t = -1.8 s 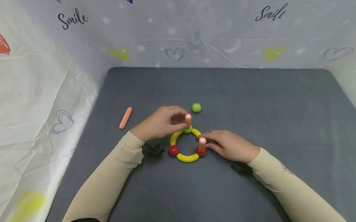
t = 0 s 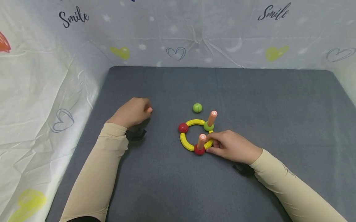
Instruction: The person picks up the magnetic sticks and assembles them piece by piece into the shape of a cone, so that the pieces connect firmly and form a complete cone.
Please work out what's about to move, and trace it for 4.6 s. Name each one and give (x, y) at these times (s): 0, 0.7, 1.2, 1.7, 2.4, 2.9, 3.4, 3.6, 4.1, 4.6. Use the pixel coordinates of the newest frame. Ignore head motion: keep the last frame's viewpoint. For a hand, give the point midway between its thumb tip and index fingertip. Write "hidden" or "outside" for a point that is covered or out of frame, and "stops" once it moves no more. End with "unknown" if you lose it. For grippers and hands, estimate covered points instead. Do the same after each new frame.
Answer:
pink magnetic stick: (148, 110) (183, 118) stops
green magnetic ball: (197, 108) (197, 108) (197, 108) (197, 108) (197, 108) (197, 108) (201, 104) (206, 102) (218, 103) (222, 103)
left hand: (149, 111) (182, 115) (184, 123) (184, 130) stops
right hand: (205, 149) (205, 147) (205, 148) (206, 149) (210, 106) (197, 106) (200, 104) (205, 101) (218, 102) (222, 104)

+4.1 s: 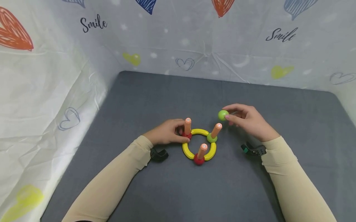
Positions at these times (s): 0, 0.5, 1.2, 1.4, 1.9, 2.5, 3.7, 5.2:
pink magnetic stick: (187, 126) (187, 126) (187, 126) (188, 126) (190, 128) (193, 132) stops
green magnetic ball: (223, 115) (227, 116) (222, 122) (221, 123) (214, 126) (207, 129) (205, 127) (204, 130)
pink magnetic stick: (202, 152) (202, 152) (202, 152) (202, 152) (202, 152) (202, 152) (202, 152) (202, 143)
left hand: (188, 137) (187, 138) (188, 138) (190, 134) (190, 132) (194, 136) (200, 156) (197, 145)
right hand: (223, 114) (227, 117) (221, 123) (219, 124) (213, 127) (206, 130) (204, 127) (203, 131)

